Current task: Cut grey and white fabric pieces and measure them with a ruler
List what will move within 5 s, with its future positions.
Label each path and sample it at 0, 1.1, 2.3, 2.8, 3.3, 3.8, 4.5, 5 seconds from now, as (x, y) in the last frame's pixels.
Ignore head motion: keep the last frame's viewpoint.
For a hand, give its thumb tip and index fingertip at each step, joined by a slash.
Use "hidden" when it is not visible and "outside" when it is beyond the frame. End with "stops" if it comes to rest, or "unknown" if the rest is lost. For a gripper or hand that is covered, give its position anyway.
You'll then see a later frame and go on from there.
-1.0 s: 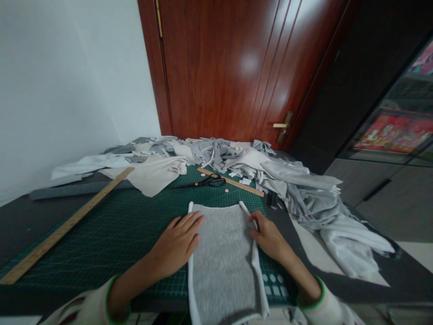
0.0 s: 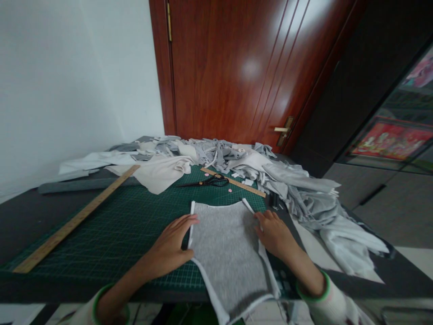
grey fabric piece with white edges: (229, 255) (227, 253) (226, 242) (228, 246) (216, 260) (158, 286) (193, 313) (230, 309)
left hand: (183, 251)/(198, 224) (198, 260)/(200, 219) (196, 259)/(196, 220) (190, 237)/(197, 219) (183, 212)/(189, 214) (196, 195)/(197, 204) (186, 230)/(190, 232) (148, 236)/(153, 230)
right hand: (260, 224)/(254, 218) (258, 242)/(262, 226) (245, 216)/(249, 203) (260, 224)/(255, 227) (258, 240)/(255, 252) (227, 272)/(226, 258) (250, 232)/(242, 245) (305, 263)/(289, 271)

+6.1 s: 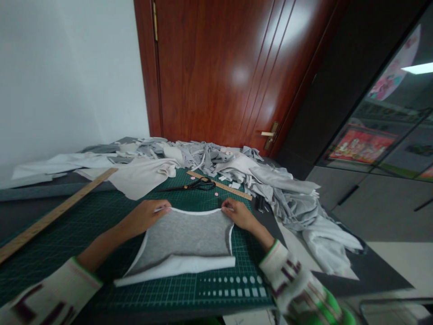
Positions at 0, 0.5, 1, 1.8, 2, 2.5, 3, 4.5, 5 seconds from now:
short wooden ruler: (219, 185) (219, 185) (219, 185) (219, 185) (216, 183) (228, 187) (233, 200) hidden hidden
left hand: (171, 208)/(170, 215) (202, 230)/(211, 219) (224, 262)/(227, 221) (230, 282)/(234, 234) (228, 274)/(230, 228) (238, 251)/(229, 213) (213, 227)/(220, 204) (220, 221)/(221, 203) (223, 218)/(224, 205)
right hand: (223, 210)/(222, 211) (220, 204)/(226, 210) (220, 202)/(224, 206) (232, 196)/(233, 192) (236, 196)/(238, 193) (237, 198)/(241, 206) (229, 217)/(223, 222) unknown

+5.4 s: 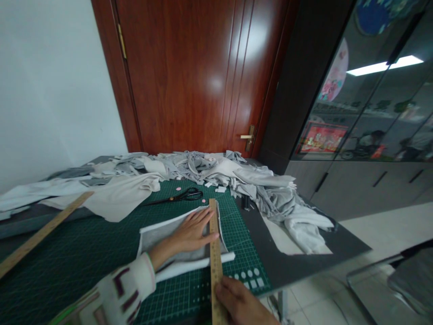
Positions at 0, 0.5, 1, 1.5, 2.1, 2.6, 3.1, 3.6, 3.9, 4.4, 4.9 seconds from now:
grey fabric piece with white edges: (181, 244) (181, 245) (182, 247) (182, 250) (182, 249) (182, 247) (180, 246) (182, 249) (181, 252) (180, 252) (184, 254)
short wooden ruler: (216, 249) (217, 251) (216, 252) (214, 252) (211, 253) (200, 252) (199, 251) (193, 255) (191, 255) (183, 255) (175, 253)
left hand: (218, 235)/(215, 213) (218, 238)/(218, 216) (219, 240)/(218, 216) (218, 241)/(217, 215) (210, 243)/(216, 214) (206, 249)/(214, 214) (204, 249)/(214, 214) (201, 247)/(214, 214) (201, 247)/(214, 214) (200, 247)/(212, 214) (196, 238)/(208, 209)
right hand: (213, 282)/(209, 298) (231, 263)/(229, 274) (231, 275)/(219, 264) (225, 283)/(220, 279) (232, 294)/(216, 277) (206, 303)/(200, 273) (207, 295)/(196, 277) (207, 315)/(191, 295) (199, 316)/(187, 293) (183, 311)/(179, 278) (181, 310)/(179, 304)

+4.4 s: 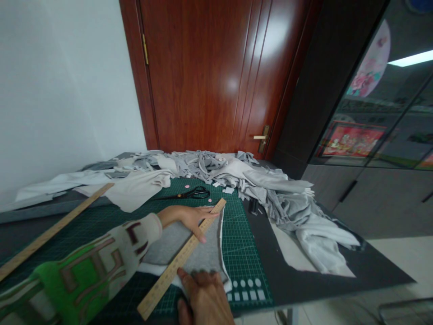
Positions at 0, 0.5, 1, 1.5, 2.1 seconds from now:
short wooden ruler: (186, 251) (179, 248) (179, 246) (179, 248) (172, 245)
left hand: (203, 246)/(218, 214) (200, 236)/(214, 209) (200, 236)/(214, 209) (202, 231)/(214, 209) (202, 231)/(211, 210)
right hand: (180, 306)/(179, 273) (178, 305)/(177, 299) (168, 298)/(161, 289) (161, 306)/(154, 288) (142, 310)/(149, 276)

